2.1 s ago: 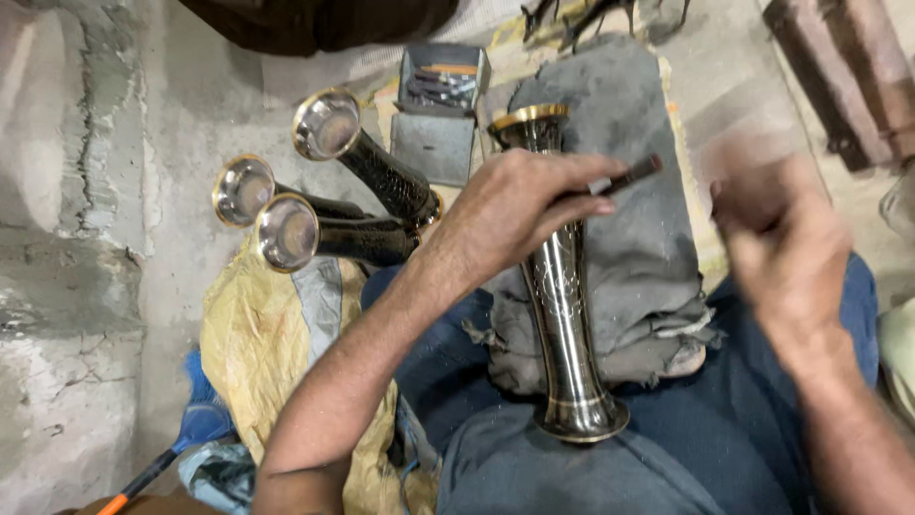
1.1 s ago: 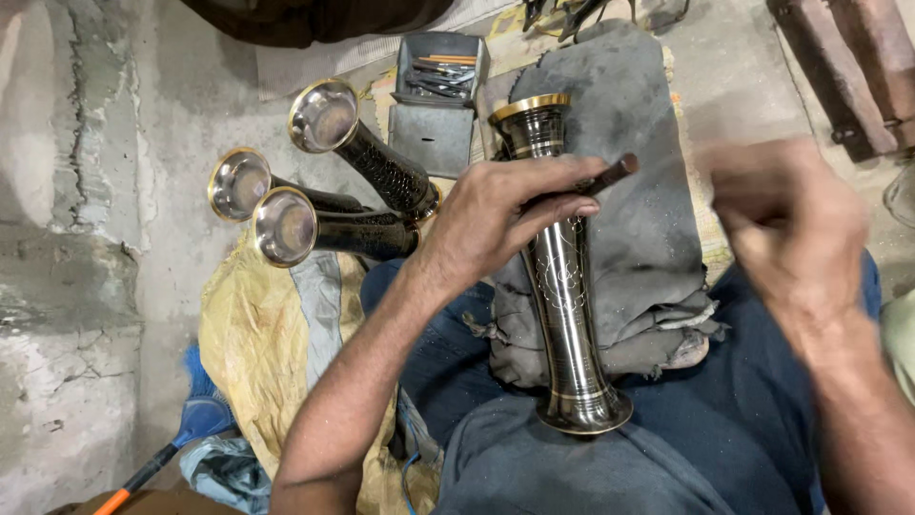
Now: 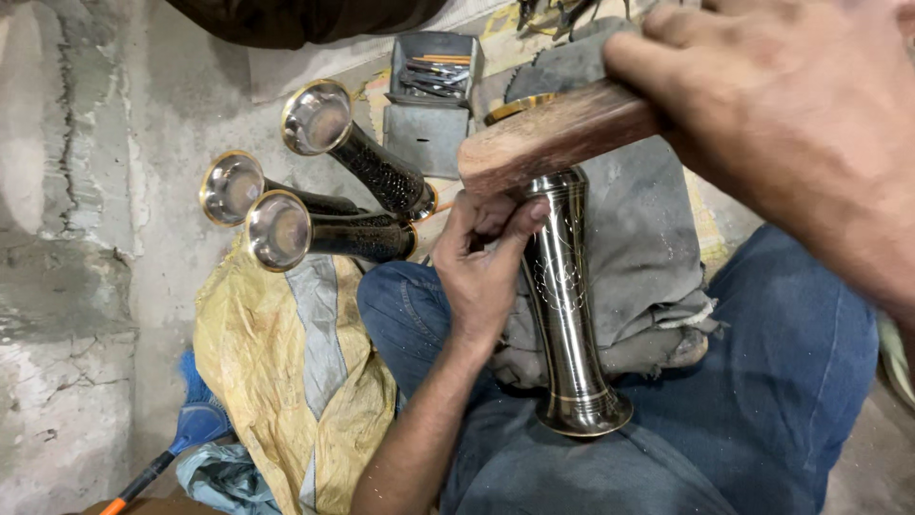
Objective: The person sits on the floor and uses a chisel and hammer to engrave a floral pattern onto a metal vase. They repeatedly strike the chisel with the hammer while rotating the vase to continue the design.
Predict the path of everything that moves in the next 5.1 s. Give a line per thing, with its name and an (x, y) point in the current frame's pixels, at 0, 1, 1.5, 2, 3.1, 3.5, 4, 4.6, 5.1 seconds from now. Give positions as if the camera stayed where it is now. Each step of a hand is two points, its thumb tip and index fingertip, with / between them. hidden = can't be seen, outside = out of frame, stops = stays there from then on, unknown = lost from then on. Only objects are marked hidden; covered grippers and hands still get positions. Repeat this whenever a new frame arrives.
small metal chisel: (500, 205) (617, 203) (559, 183) (502, 207) (589, 202) (612, 214) (548, 205) (509, 221) (542, 219)
wooden stick mallet: (600, 122) (754, 190) (695, 131) (593, 123) (707, 171) (725, 214) (698, 102) (567, 151) (612, 150)
left hand: (542, 210)/(516, 193) (602, 231)/(619, 189) (570, 217)/(559, 171) (535, 220)/(511, 203) (596, 225)/(599, 182) (600, 241)/(615, 199) (565, 233)/(544, 190) (539, 235)/(513, 233) (561, 235)/(535, 216)
right hand: (647, 92)/(645, 65) (724, 223)/(747, 215) (708, 152)/(737, 126) (636, 110)/(634, 78) (731, 189)/(745, 160) (730, 215)/(752, 202) (699, 150)/(717, 108) (637, 136)/(631, 106) (662, 143)/(666, 99)

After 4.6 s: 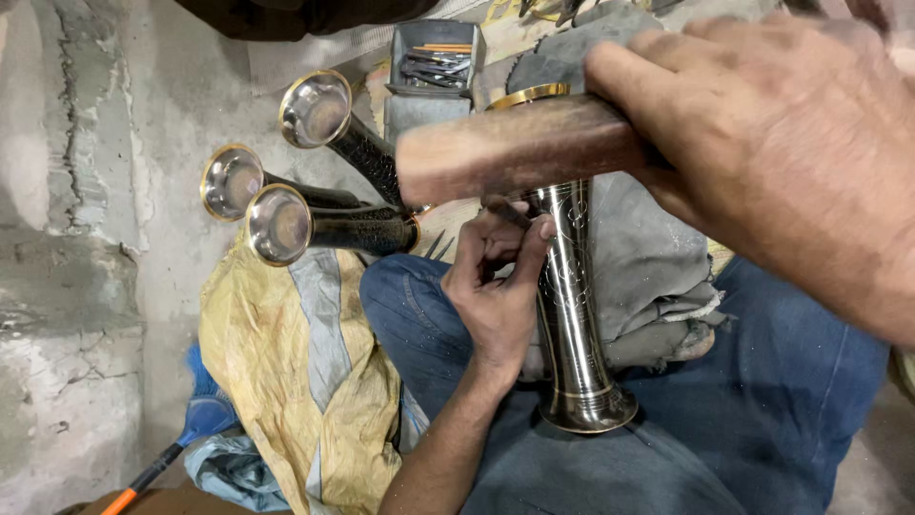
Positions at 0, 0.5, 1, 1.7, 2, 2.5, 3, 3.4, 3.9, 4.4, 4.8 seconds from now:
small metal chisel: (512, 213) (546, 211) (585, 192) (640, 218) (651, 246) (458, 150) (472, 166) (526, 192) (532, 187) (511, 190) (501, 219)
wooden stick mallet: (572, 140) (618, 139) (699, 143) (789, 211) (749, 258) (610, 175) (597, 153) (625, 139) (631, 76) (595, 63) (557, 85)
left hand: (543, 227)/(517, 225) (565, 227)/(539, 208) (592, 216)/(581, 176) (624, 249)/(645, 207) (626, 262)/(661, 239) (461, 148)/(453, 120) (493, 173)/(486, 153) (540, 210)/(517, 170) (544, 210)/(533, 165) (532, 206)/(513, 172) (517, 216)/(496, 210)
right hand: (644, 124)/(638, 92) (670, 131)/(675, 84) (721, 148)/(747, 121) (716, 235)/(745, 238) (736, 236)/(770, 238) (594, 230)/(616, 121) (579, 217)/(602, 143) (599, 197)/(613, 132) (652, 86)/(646, 34) (616, 79)/(607, 33) (549, 87)/(535, 60)

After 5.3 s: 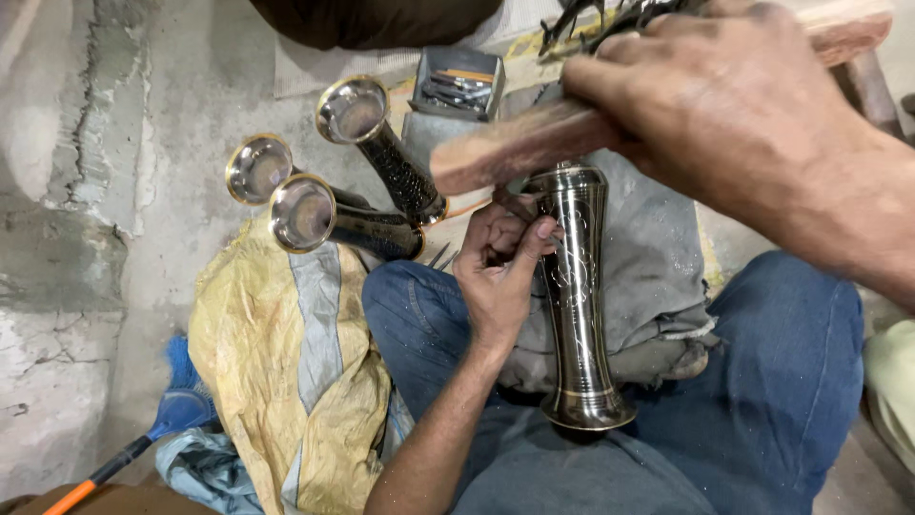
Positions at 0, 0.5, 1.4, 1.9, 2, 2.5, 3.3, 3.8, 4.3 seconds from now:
small metal chisel: (523, 213) (565, 207) (592, 246) (545, 218) (543, 216) (521, 247) (557, 225) (618, 233) (572, 226)
wooden stick mallet: (615, 117) (700, 128) (721, 257) (644, 150) (627, 131) (623, 144) (673, 166) (748, 203) (683, 172)
left hand: (542, 225)/(526, 208) (575, 239)/(567, 193) (579, 261)/(599, 231) (557, 238)/(543, 199) (556, 239)/(543, 203) (537, 244)/(515, 237) (574, 243)/(556, 210) (602, 263)/(620, 220) (575, 252)/(564, 214)
right hand: (606, 122)/(604, 83) (707, 167)/(736, 128) (715, 234)/(744, 235) (670, 154)/(673, 115) (661, 127)/(675, 94) (657, 138)/(616, 107) (709, 168)/(709, 134) (729, 239)/(750, 227) (711, 192)/(717, 149)

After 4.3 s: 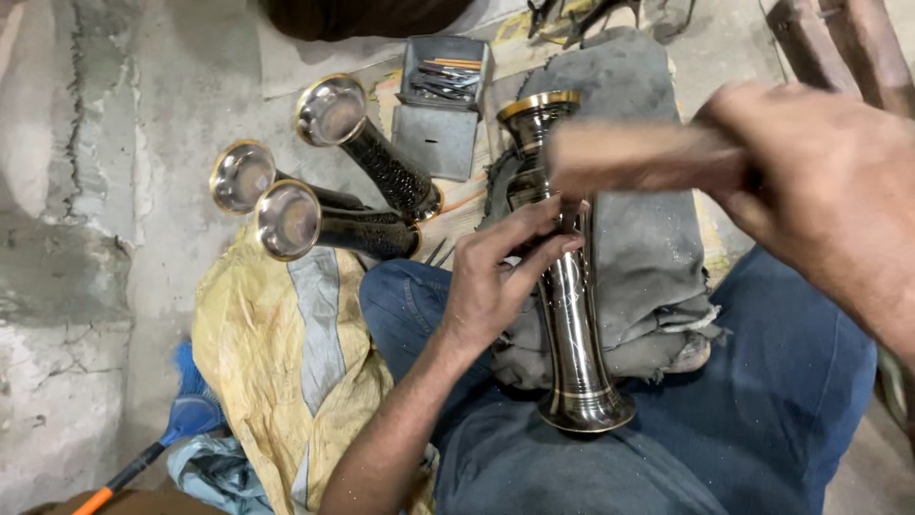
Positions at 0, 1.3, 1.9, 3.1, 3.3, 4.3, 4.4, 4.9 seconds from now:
small metal chisel: (566, 219) (556, 223) (628, 234) (533, 243) (528, 248) (610, 227) (621, 228) (650, 272)
wooden stick mallet: (679, 157) (624, 146) (758, 226) (666, 155) (656, 162) (711, 208) (760, 195) (731, 285)
left hand: (570, 246)/(558, 207) (574, 248)/(549, 222) (613, 267)/(629, 221) (556, 257)/(531, 239) (549, 258)/(524, 256) (606, 254)/(603, 212) (612, 260)/(614, 218) (626, 291)/(656, 259)
right hand: (710, 177)/(715, 131) (653, 163)/(672, 117) (728, 241)/(757, 206) (673, 165)/(669, 123) (673, 144)/(652, 124) (722, 236)/(747, 209) (717, 233)/(749, 206) (716, 263)/(733, 273)

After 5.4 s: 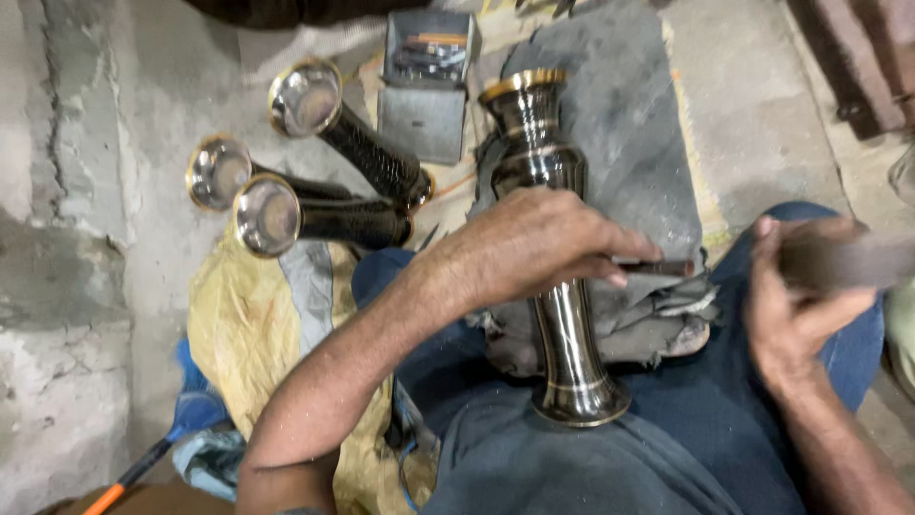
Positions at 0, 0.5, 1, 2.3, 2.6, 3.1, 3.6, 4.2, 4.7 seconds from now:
small metal chisel: (646, 267) (601, 222) (527, 237) (575, 219) (592, 223) (641, 246) (659, 288) (611, 249) (636, 285)
wooden stick mallet: (836, 262) (729, 175) (620, 160) (697, 177) (719, 184) (760, 226) (764, 289) (787, 253) (750, 281)
left hand: (618, 290)/(650, 262) (588, 259)/(591, 211) (549, 256)/(533, 241) (579, 254)/(567, 207) (591, 258)/(585, 210) (623, 283)/(646, 242) (623, 303)/(660, 278) (596, 282)/(612, 236) (606, 301)/(642, 272)
right hand: (770, 226)/(798, 224) (755, 219)/(747, 185) (655, 174)/(664, 124) (709, 193)/(729, 159) (717, 197)/(755, 187) (704, 238)/(730, 235) (740, 227)/(766, 237) (747, 234)/(773, 237) (728, 228)/(765, 235)

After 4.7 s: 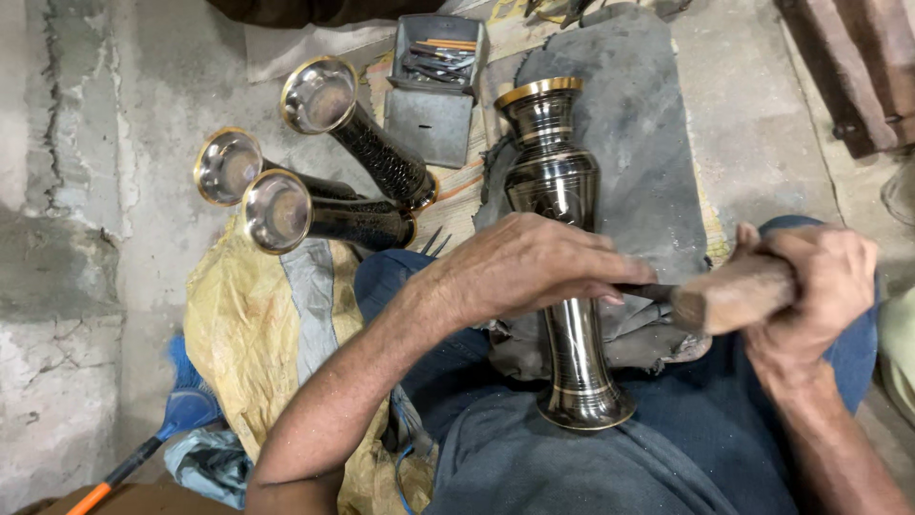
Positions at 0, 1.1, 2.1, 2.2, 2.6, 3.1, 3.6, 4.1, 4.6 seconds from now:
black engraved metal vase with gold rim: (563, 257) (563, 257) (563, 257) (563, 257) (563, 257) (570, 249) (558, 237) (559, 246) (559, 246)
small metal chisel: (640, 290) (540, 239) hidden hidden hidden (443, 256) (535, 229) (527, 250) (536, 267)
wooden stick mallet: (751, 289) (619, 147) (613, 217) (661, 176) (651, 208) (646, 427) (632, 402) (678, 154) (671, 181)
left hand: (611, 305)/(646, 278) (557, 263)/(541, 240) (539, 300)/(525, 285) (539, 305)/(521, 290) (547, 322)/(506, 306) (457, 250)/(442, 243) (562, 240)/(533, 206) (557, 251)/(524, 237) (561, 258)/(537, 237)
right hand: (730, 237)/(767, 244) (664, 170)/(665, 118) (596, 253)/(526, 197) (650, 234)/(592, 188) (613, 308)/(502, 239) (652, 434)/(610, 390) (653, 415)/(610, 351) (704, 167)/(684, 114) (719, 171)/(691, 131)

